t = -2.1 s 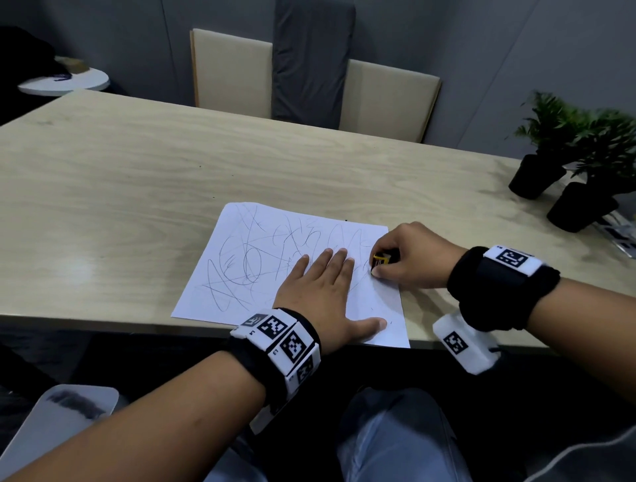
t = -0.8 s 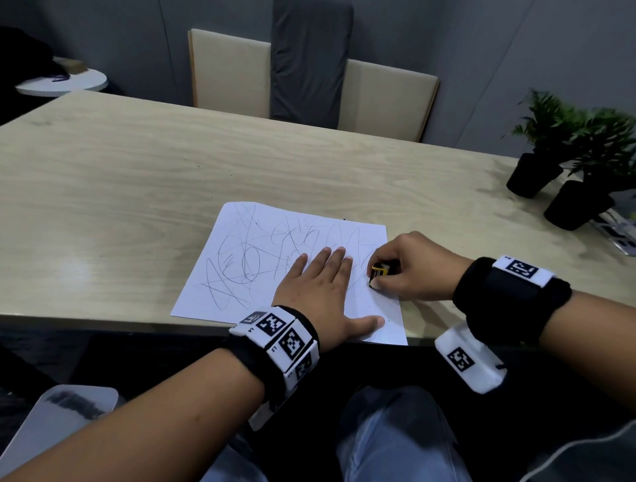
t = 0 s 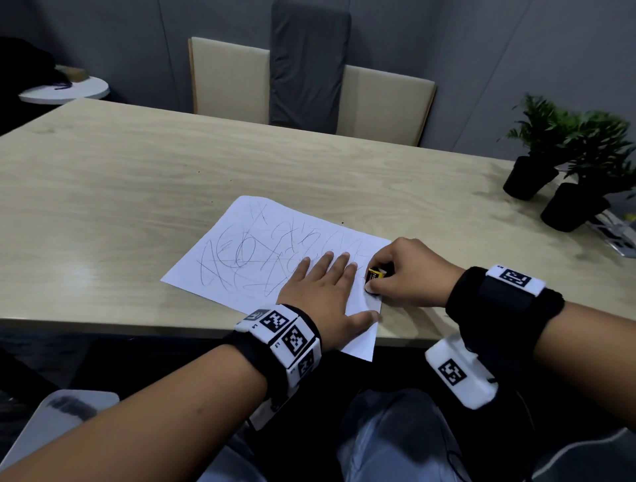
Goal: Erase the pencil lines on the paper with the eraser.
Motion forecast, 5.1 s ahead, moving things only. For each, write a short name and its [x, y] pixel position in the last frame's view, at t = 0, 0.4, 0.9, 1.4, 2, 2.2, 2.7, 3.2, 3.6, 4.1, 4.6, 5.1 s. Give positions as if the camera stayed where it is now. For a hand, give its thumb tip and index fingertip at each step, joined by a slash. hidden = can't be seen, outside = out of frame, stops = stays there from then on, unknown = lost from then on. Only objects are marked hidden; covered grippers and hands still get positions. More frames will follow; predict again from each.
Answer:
eraser in black and yellow sleeve: [377, 274] [378, 272] [378, 278] [387, 265] [386, 264] [384, 273] [378, 270] [393, 251] [382, 254] [382, 266] [384, 281] [386, 274]
left hand: [374, 309]/[354, 257] [374, 309]/[354, 256] [373, 310]/[355, 258] [373, 310]/[355, 257] [373, 310]/[355, 258] [373, 309]/[355, 257] [373, 310]/[355, 257] [373, 310]/[355, 257] [373, 310]/[355, 256] [372, 309]/[355, 256] [374, 310]/[355, 257] [346, 299]/[328, 243]
right hand: [373, 283]/[375, 285] [375, 277]/[373, 278] [374, 287]/[369, 286] [381, 279]/[376, 279] [379, 276]/[377, 277] [380, 278]/[377, 279] [375, 280]/[372, 280] [388, 261]/[385, 261] [375, 266]/[373, 266] [375, 277]/[373, 277] [381, 287]/[377, 287] [382, 283]/[377, 283]

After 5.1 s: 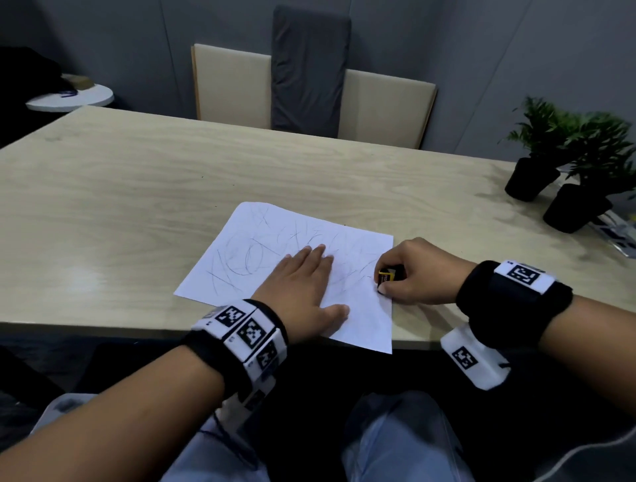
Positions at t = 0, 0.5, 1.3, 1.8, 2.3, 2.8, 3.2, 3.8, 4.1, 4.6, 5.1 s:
eraser in black and yellow sleeve: [388, 276] [363, 279] [361, 278] [362, 275] [358, 283] [359, 283] [358, 283] [363, 286] [360, 289] [370, 277] [363, 288]
left hand: [348, 302]/[330, 246] [346, 318]/[326, 258] [349, 317]/[326, 258] [348, 318]/[326, 258] [348, 318]/[326, 258] [348, 316]/[326, 257] [343, 311]/[331, 260] [335, 305]/[332, 259] stops
right hand: [384, 285]/[379, 286] [363, 281]/[361, 284] [356, 288]/[354, 292] [357, 283]/[356, 287] [357, 286]/[356, 289] [358, 289]/[357, 292] [354, 289]/[352, 292] [360, 290]/[358, 293] [361, 292]/[357, 296] [366, 284]/[365, 287] [361, 293]/[361, 296]

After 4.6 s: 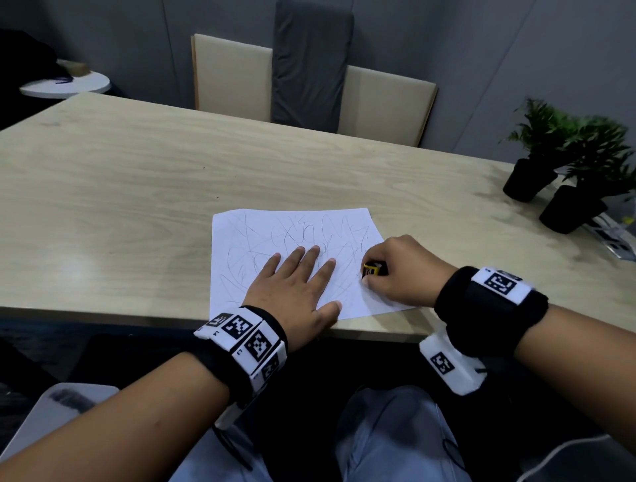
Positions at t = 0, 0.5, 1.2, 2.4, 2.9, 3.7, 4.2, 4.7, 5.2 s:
eraser in black and yellow sleeve: [372, 270] [364, 282] [363, 283] [366, 275] [382, 275] [380, 285] [398, 285] [416, 279] [402, 274]
right hand: [367, 278]/[366, 281] [362, 286]/[362, 289] [357, 291]/[360, 295] [363, 282]/[364, 286] [377, 282]/[379, 286] [379, 292]/[383, 297] [393, 293]/[393, 298] [409, 286]/[409, 291] [399, 280]/[396, 286]

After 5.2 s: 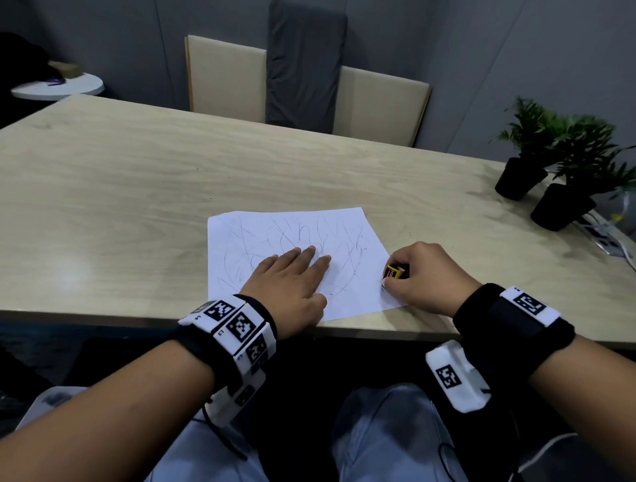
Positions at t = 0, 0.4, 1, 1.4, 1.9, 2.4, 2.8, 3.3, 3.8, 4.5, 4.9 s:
eraser in black and yellow sleeve: [395, 272] [354, 277] [343, 284] [349, 276] [341, 276] [347, 273] [351, 269] [346, 287] [363, 271] [371, 272] [370, 271]
left hand: [319, 290]/[330, 248] [333, 299]/[331, 255] [334, 303]/[330, 256] [333, 302]/[329, 256] [335, 302]/[330, 256] [334, 303]/[329, 256] [333, 303]/[329, 255] [334, 303]/[330, 256] [334, 302]/[330, 255] [333, 301]/[330, 255] [328, 297]/[329, 254]
right hand: [392, 279]/[389, 284] [349, 283]/[352, 286] [339, 291]/[346, 293] [342, 282]/[348, 287] [338, 287]/[335, 297] [340, 282]/[341, 287] [344, 277]/[347, 280] [342, 292]/[345, 295] [354, 281]/[356, 283] [360, 284]/[360, 287] [365, 280]/[365, 283]

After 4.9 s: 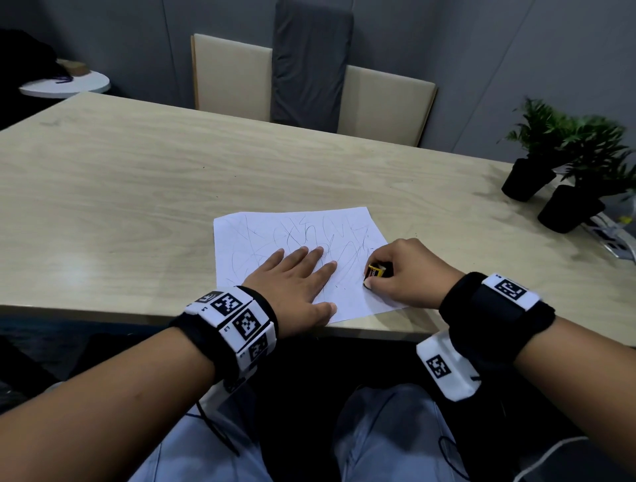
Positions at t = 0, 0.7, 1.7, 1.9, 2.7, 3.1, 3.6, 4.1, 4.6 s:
eraser in black and yellow sleeve: [376, 271] [357, 279] [348, 282] [368, 262] [359, 283] [370, 272] [382, 265] [373, 283] [380, 272]
left hand: [333, 297]/[335, 254] [354, 299]/[339, 252] [353, 299]/[340, 252] [353, 300]/[339, 252] [353, 301]/[339, 253] [352, 302]/[340, 253] [351, 302]/[339, 253] [351, 302]/[340, 254] [363, 302]/[348, 254]
right hand: [371, 280]/[371, 284] [356, 287]/[358, 290] [347, 289]/[346, 303] [362, 270]/[362, 274] [354, 293]/[354, 295] [365, 282]/[364, 285] [374, 279]/[371, 282] [367, 293]/[364, 294] [376, 279]/[382, 282]

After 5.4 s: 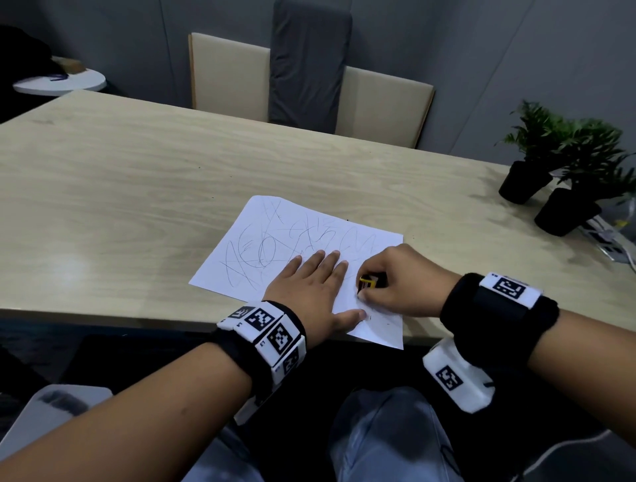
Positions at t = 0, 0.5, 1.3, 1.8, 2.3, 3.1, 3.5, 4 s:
eraser in black and yellow sleeve: [369, 282] [375, 262] [364, 263] [358, 264] [371, 256] [370, 272] [377, 266] [382, 262]
right hand: [366, 290]/[365, 294] [370, 271]/[368, 273] [360, 271]/[362, 274] [355, 271]/[361, 275] [366, 264]/[369, 269] [366, 281]/[366, 284] [371, 275]/[372, 278] [375, 274]/[375, 277]

